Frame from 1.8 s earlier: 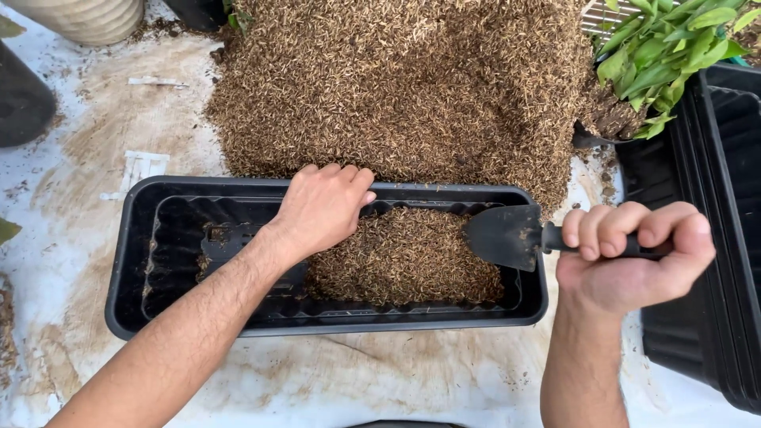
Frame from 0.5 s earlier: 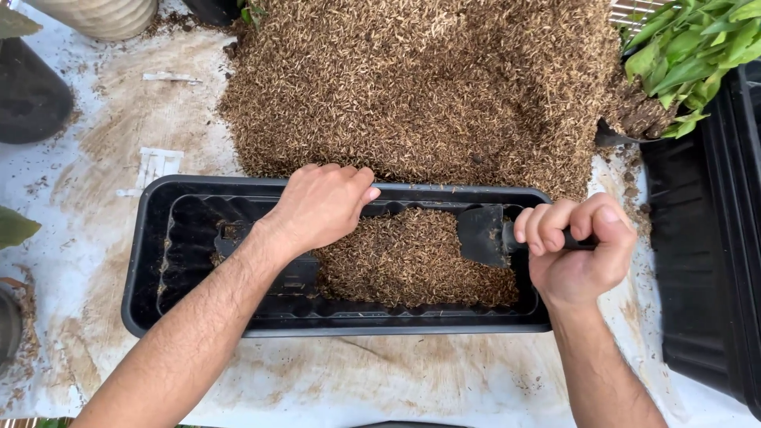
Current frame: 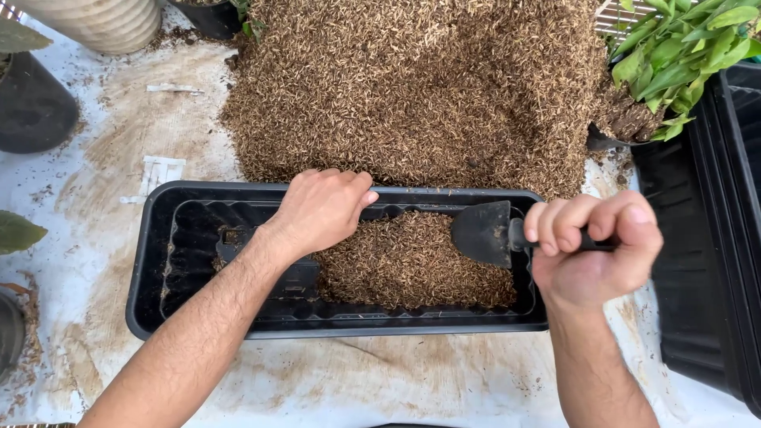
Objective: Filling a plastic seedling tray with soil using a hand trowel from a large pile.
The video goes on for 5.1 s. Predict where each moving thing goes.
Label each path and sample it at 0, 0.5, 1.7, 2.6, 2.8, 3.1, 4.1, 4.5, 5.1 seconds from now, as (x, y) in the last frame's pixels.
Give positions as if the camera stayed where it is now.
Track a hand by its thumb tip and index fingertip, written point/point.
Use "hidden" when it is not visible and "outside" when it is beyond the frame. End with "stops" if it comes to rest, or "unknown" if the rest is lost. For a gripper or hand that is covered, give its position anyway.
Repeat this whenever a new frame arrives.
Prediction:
black hand trowel: (509, 234) (507, 236) (457, 233) (440, 236) (459, 234) (452, 237) (413, 237) (429, 238) (400, 235)
right hand: (625, 210)/(596, 238) (613, 207)/(594, 236) (547, 203)/(529, 230) (527, 208)/(510, 237) (559, 201)/(537, 227) (565, 209)/(538, 235) (493, 207)/(474, 236) (546, 212)/(516, 239) (483, 198)/(460, 227)

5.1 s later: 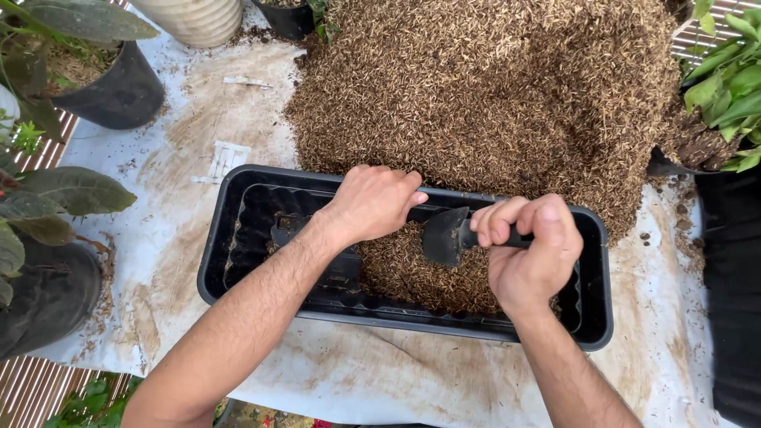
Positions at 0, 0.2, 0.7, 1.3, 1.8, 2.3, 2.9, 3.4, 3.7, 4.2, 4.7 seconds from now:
black hand trowel: (461, 234) (466, 234) (431, 241) (411, 247) (523, 246) (606, 255) (551, 260) (589, 278) (534, 266) (557, 274) (500, 271)
right hand: (551, 205)/(524, 232) (586, 213)/(554, 241) (497, 206)/(475, 239) (469, 214)/(449, 251) (680, 229)/(637, 254) outside/(734, 272) (654, 233)/(631, 270) (758, 273)/(718, 296) (644, 245)/(623, 273) (705, 266)/(671, 288) (601, 252)/(575, 278)

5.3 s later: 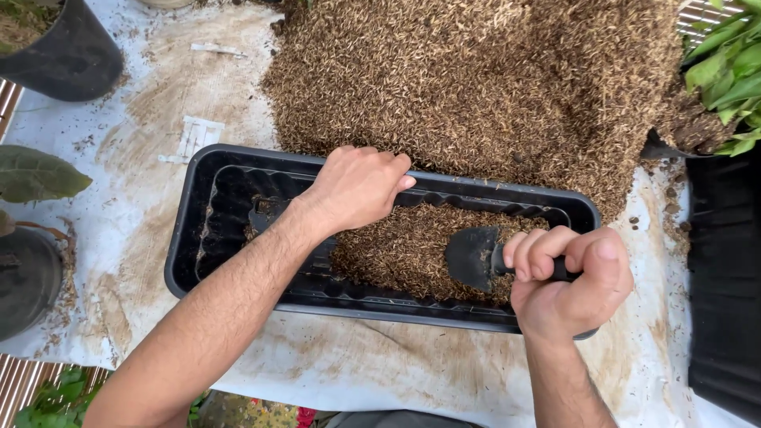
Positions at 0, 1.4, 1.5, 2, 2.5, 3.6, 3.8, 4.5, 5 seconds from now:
black hand trowel: (491, 258) (471, 259) (454, 254) (470, 261) (426, 254) (389, 259) (372, 261) (406, 272) (594, 269)
right hand: (602, 240)/(574, 267) (594, 241)/(561, 270) (553, 233)/(527, 264) (597, 248)/(570, 274) (518, 221)/(491, 252) (473, 232)/(446, 261) (437, 232)/(411, 264) (484, 256)/(475, 285) outside/(751, 312)

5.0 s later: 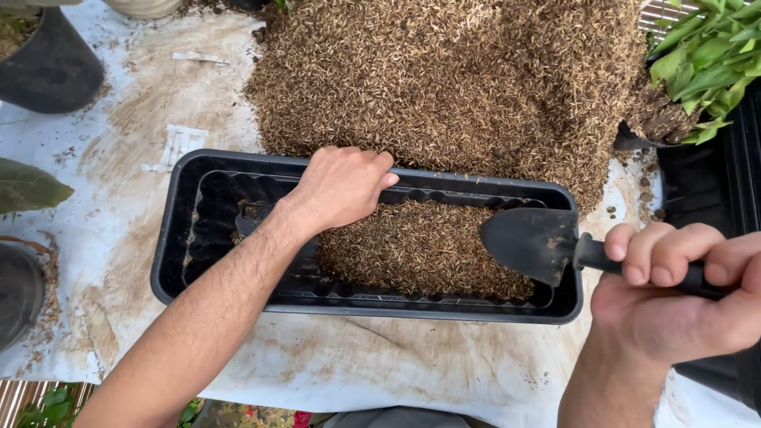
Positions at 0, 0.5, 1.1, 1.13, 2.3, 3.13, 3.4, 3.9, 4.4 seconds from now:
black hand trowel: (568, 248) (532, 224) (545, 235) (543, 236) (485, 226) (467, 232) (438, 227) (447, 229) (399, 234)
right hand: (759, 255)/(710, 279) (652, 216)/(620, 246) (700, 241)/(654, 267) (692, 238)/(647, 266) (586, 211)/(561, 241) (570, 223)/(542, 251) (531, 217)/(505, 247) (556, 222)/(524, 250) (456, 215)/(433, 249)

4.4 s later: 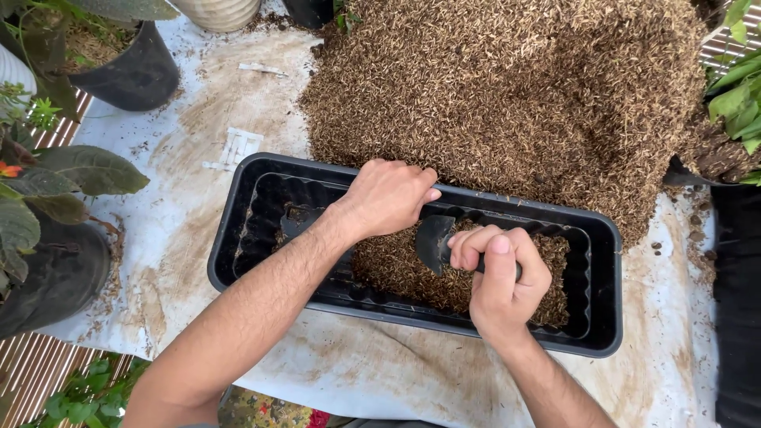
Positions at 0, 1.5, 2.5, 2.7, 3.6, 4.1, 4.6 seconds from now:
black hand trowel: (444, 246) (582, 298) (521, 287) (519, 290) (527, 292) (488, 289) (502, 299)
right hand: (502, 234)/(475, 265) (738, 310)/(689, 322) (607, 265)/(593, 297) (616, 267)/(592, 301) (645, 271)/(617, 306) (580, 271)/(562, 297) (639, 297)/(603, 319)

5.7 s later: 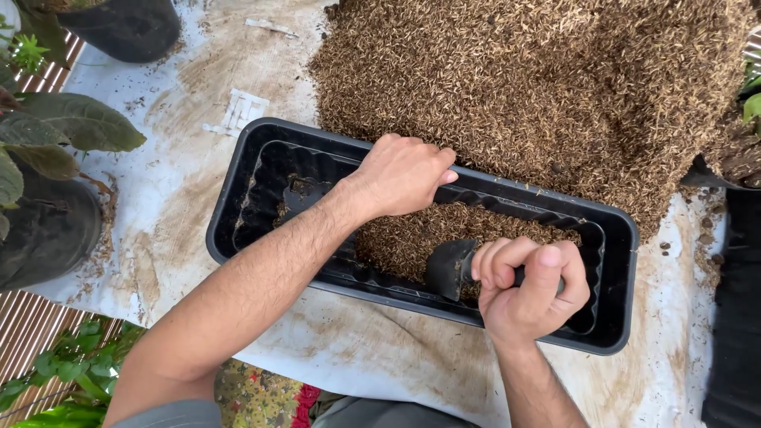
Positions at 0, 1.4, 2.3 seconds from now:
black hand trowel: (460, 269) (426, 263) (432, 256)
right hand: (556, 248)/(527, 275) (511, 243)/(483, 267) (533, 233)/(501, 255)

